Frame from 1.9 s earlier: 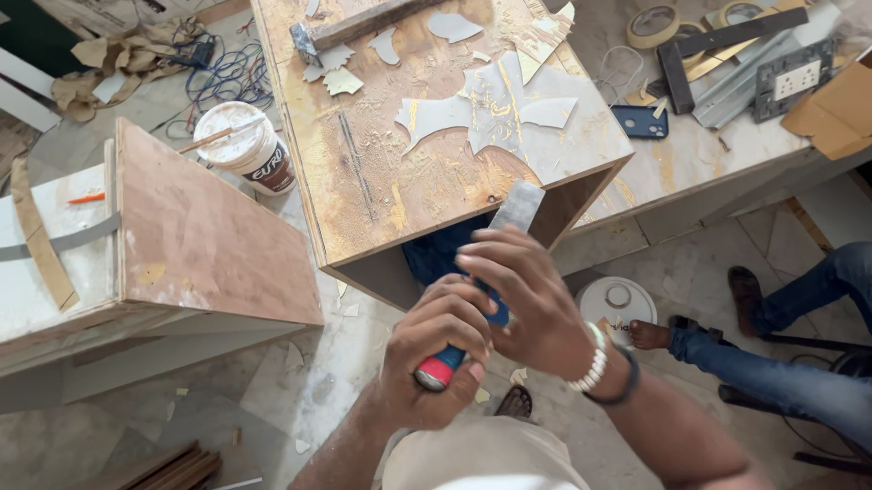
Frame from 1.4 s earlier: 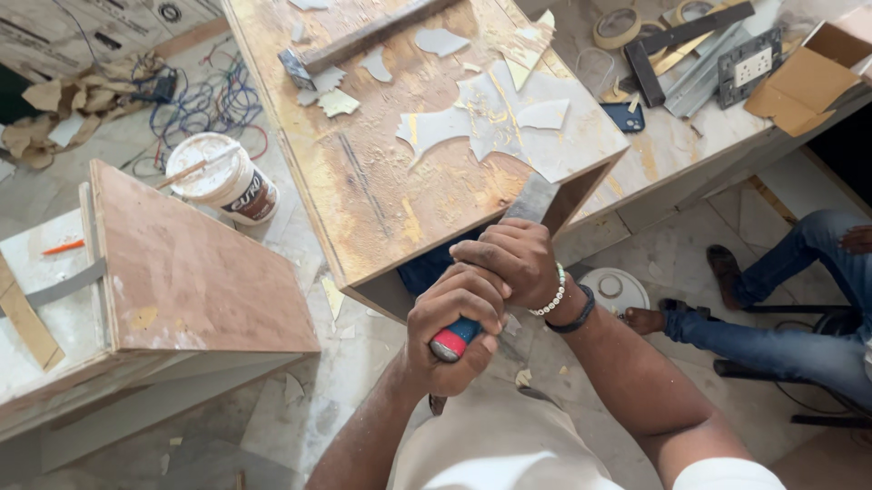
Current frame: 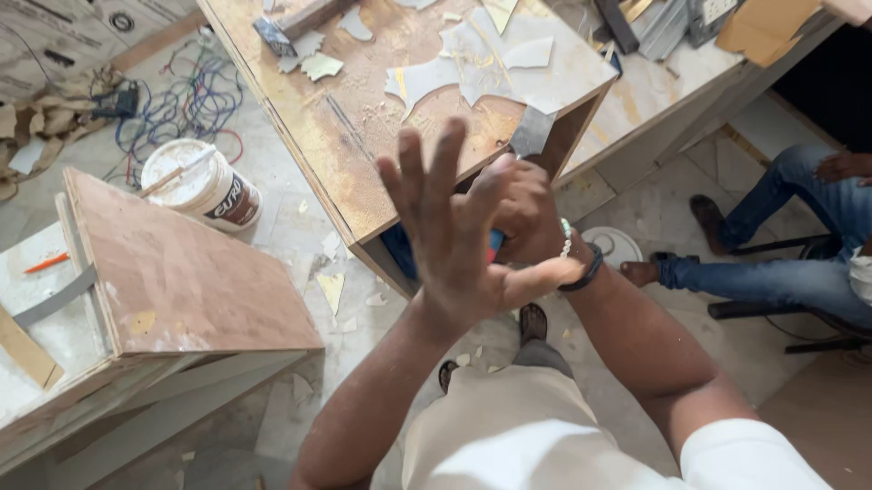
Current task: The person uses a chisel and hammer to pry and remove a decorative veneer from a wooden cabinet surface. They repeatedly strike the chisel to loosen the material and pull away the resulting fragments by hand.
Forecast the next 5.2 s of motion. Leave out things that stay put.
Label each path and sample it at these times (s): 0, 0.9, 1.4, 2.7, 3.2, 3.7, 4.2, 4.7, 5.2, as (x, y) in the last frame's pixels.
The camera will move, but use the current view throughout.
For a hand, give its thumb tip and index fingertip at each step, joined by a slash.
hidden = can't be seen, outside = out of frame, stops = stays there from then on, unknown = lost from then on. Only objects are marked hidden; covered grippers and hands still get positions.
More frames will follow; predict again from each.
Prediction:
chisel with red and blue handle: (515, 184) (507, 203) (551, 195) (601, 228) (630, 267) (620, 264) (614, 190) (627, 194) (623, 199)
wedge-shaped veneer piece: (484, 75) (484, 75) (484, 75) (484, 75) (484, 75) (484, 75) (484, 75) (484, 75) (580, 106)
left hand: (575, 278)/(508, 158) (481, 286)/(467, 233) (601, 314)/(563, 179) (681, 308)/(659, 288) (666, 325)/(644, 316) (686, 397)/(680, 340) (709, 273)/(718, 240) (789, 298)/(728, 241) (789, 245)/(732, 225)
right hand: (453, 236)/(448, 214) (461, 239)/(454, 225) (488, 262)/(485, 240) (570, 318)/(560, 294) (567, 329)/(560, 302) (576, 349)/(562, 324) (605, 284)/(586, 260) (609, 283)/(595, 257) (635, 231)/(601, 233)

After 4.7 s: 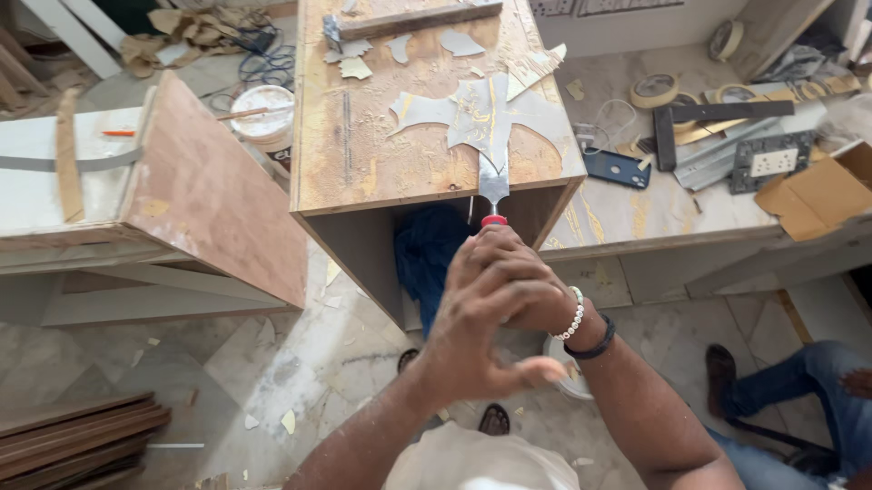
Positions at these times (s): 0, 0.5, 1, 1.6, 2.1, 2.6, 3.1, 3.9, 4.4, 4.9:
chisel with red and blue handle: (493, 225) (498, 231) (510, 242) (547, 266) (528, 179) (517, 218) (505, 213) (488, 206) (489, 185) (492, 176)
hammer with wooden handle: (411, 20) (411, 20) (411, 20) (411, 20) (411, 20) (411, 20) (411, 20) (411, 20) (411, 41) (627, 108)
wedge-shaped veneer piece: (482, 125) (486, 137) (429, 101) (362, 59) stops
left hand: (553, 354)/(538, 291) (589, 317)/(558, 283) (572, 318)/(524, 247) (646, 381)/(619, 351) (599, 228)/(579, 230) (620, 258)/(577, 256) (688, 246)/(559, 76) (555, 289)/(518, 276) (541, 259)/(506, 266) (584, 248)/(538, 241)
right hand: (472, 302)/(464, 273) (519, 270)/(492, 261) (496, 293)/(493, 239) (552, 334)/(549, 281) (505, 243)/(495, 194) (508, 273)/(503, 232) (500, 256)/(487, 222) (526, 133)/(527, 111) (414, 65)/(420, 41) (648, 164)/(631, 168)

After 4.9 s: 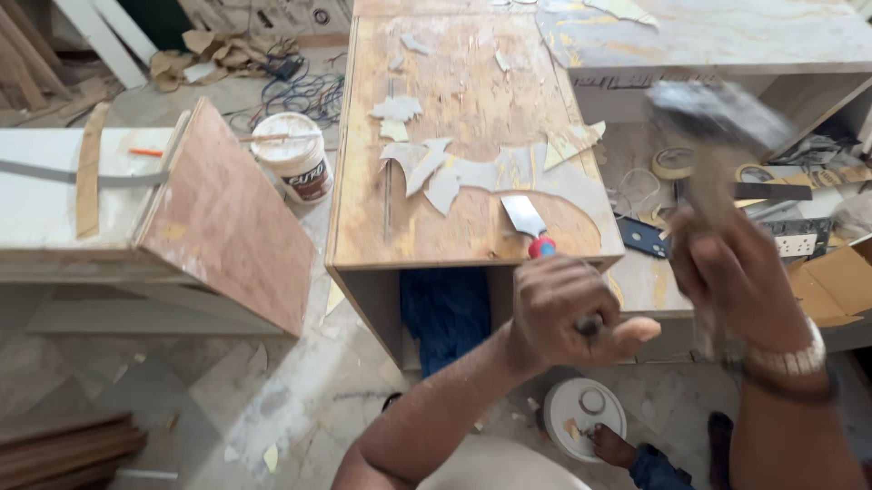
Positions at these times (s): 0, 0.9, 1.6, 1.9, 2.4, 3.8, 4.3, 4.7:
chisel with red and blue handle: (542, 248) (568, 283) (561, 273) (563, 269) (556, 261) (588, 258) (582, 292) (570, 289)
hammer with wooden handle: (711, 197) outside (653, 408) (638, 403) outside (625, 485) outside outside
left hand: (657, 339)/(594, 321) (630, 301)/(602, 303) (632, 280)/(600, 284) (634, 286)/(598, 288) (610, 276)/(585, 280) (658, 301)/(629, 289) (655, 346)/(632, 317) (641, 345)/(618, 314)
right hand: (704, 241)/(676, 239) (658, 431)/(629, 422) (628, 408)/(625, 404) (610, 399)/(613, 397) (627, 480)/(617, 449) (609, 461)/(603, 447) outside outside/(599, 480)

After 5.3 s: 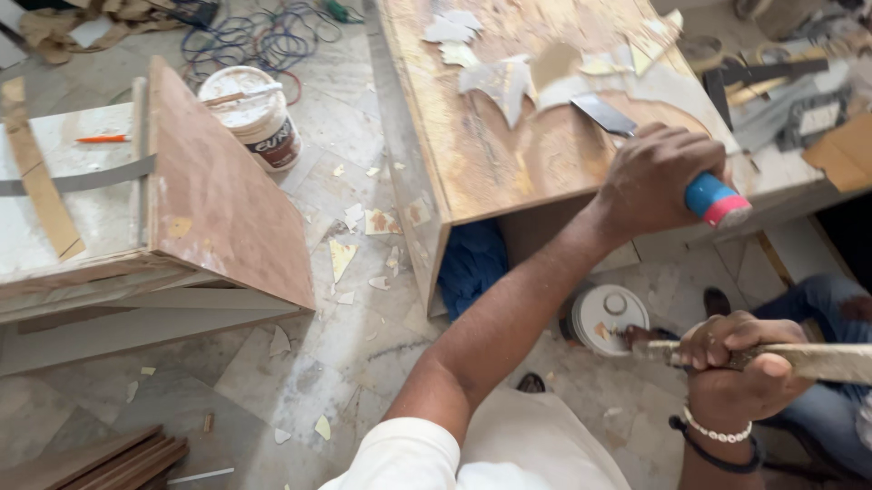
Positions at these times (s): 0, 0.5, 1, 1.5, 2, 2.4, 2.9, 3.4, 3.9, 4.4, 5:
chisel with red and blue handle: (651, 152) (666, 163) (690, 175) (678, 169) (651, 163) outside (778, 213) (781, 167) (740, 169) (772, 130) (851, 180)
hammer with wooden handle: (777, 359) (719, 299) (760, 365) (740, 362) (708, 328) (696, 321) (846, 340) (751, 324) (705, 256) (699, 213) (786, 237)
jagged yellow-backed veneer piece: hidden hidden hidden (621, 91) (616, 86) (556, 47) (496, 6) stops
left hand: (726, 194)/(712, 179) (737, 195)/(711, 187) (738, 219)/(718, 217) (721, 211)/(706, 210) (694, 206)/(677, 198) outside (846, 286)/(811, 273) (818, 223)/(755, 209) (786, 213)/(738, 214) (809, 134)/(758, 150) outside
right hand: (773, 357)/(729, 349) (688, 316)/(680, 318) (722, 352)/(709, 333) (689, 336)/(679, 329) (683, 329)/(667, 325) (680, 335)/(656, 335) (787, 340)/(782, 325) (727, 331)/(710, 317) (686, 264)/(677, 253) (691, 198)/(685, 191) (773, 238)/(768, 224)

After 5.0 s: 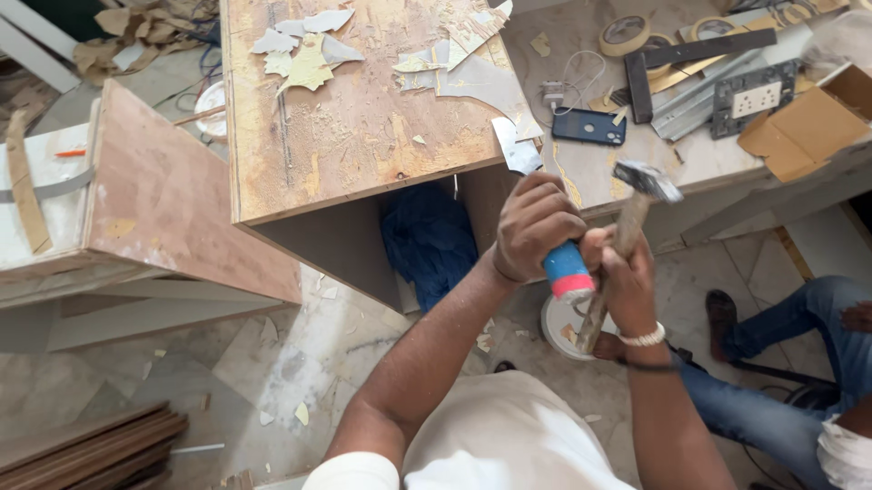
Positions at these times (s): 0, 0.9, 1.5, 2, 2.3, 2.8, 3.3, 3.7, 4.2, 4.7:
chisel with red and blue handle: (537, 197) (528, 182) (524, 173) (535, 184) (540, 188) (521, 188) (448, 47) (496, 211) (499, 197) (479, 188)
hammer with wooden handle: (620, 248) (610, 381) (572, 314) (619, 349) (614, 366) (607, 391) (668, 349) (580, 369) (541, 316) (550, 294)
large curved veneer piece: (485, 84) (485, 84) (485, 84) (485, 84) (485, 84) (485, 84) (474, 108) (466, 127) (479, 114) (466, 105)
left hand: (601, 228)/(575, 232) (581, 186)/(557, 202) (575, 186)/(551, 202) (576, 179)/(553, 194) (585, 191)/(565, 204) (564, 187)/(554, 202) (493, 41)/(458, 29) (540, 229)/(524, 240) (550, 210)/(529, 219) (530, 194)/(511, 199)
right hand: (605, 251)/(601, 235) (558, 341)/(559, 325) (549, 325)/(548, 319) (563, 314)/(562, 306) (557, 301)/(553, 289) (569, 365)/(571, 355) (635, 358)/(631, 346) (558, 379)/(555, 371) (532, 336)/(530, 325) (519, 318)/(519, 317)

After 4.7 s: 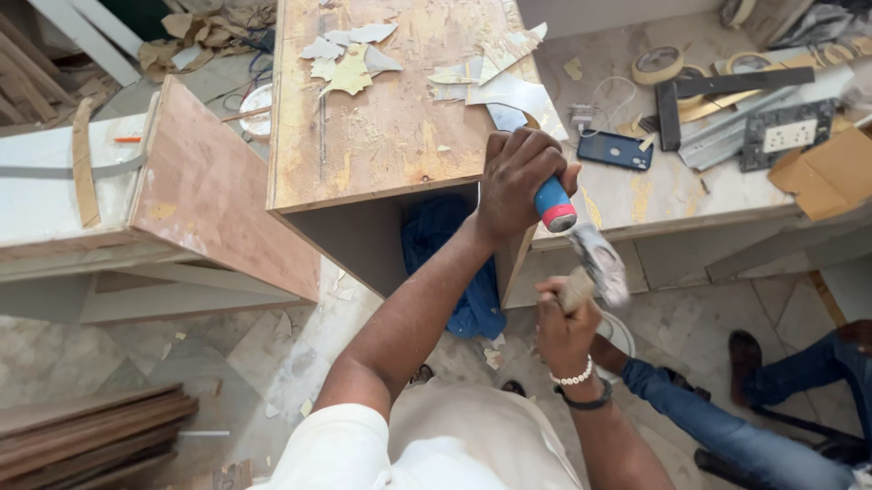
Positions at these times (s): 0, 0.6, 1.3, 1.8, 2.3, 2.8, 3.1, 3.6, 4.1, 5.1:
chisel with red and blue handle: (529, 161) (527, 152) (502, 130) (423, 98) (346, 241) (448, 313) (373, 300) (323, 318) (286, 270) (320, 168)
hammer with wooden handle: (579, 286) (557, 276) (575, 322) (581, 301) (622, 316) (484, 305) (397, 285) (337, 303) (304, 260) (331, 169)
triangular veneer piece: (508, 52) (508, 52) (508, 52) (508, 52) (508, 52) (508, 52) (508, 52) (516, 6) hidden hidden
large curved veneer piece: (520, 97) (522, 95) (529, 84) (596, 19) (712, 276) hidden hidden hidden hidden hidden
jagged yellow-backed veneer piece: (349, 72) (349, 72) (349, 72) (349, 72) (349, 72) (349, 72) (349, 72) (349, 72) (349, 72) (308, 173)
left hand: (577, 172)/(558, 174) (570, 175)/(553, 177) (560, 158)/(506, 79) (461, 94)/(445, 86) (340, 266)/(318, 268) (485, 320)/(479, 284) (404, 284)/(400, 276) (352, 306)/(348, 295) (311, 258)/(308, 249) (337, 171)/(343, 164)
right hand: (545, 305)/(545, 304) (536, 299)/(539, 290) (538, 299)/(536, 293) (545, 298)/(544, 294) (598, 316)/(595, 310) (484, 323)/(487, 292) (472, 255)/(462, 225) (524, 26)/(542, 9) (403, 158)/(409, 122) (392, 110)/(426, 83)

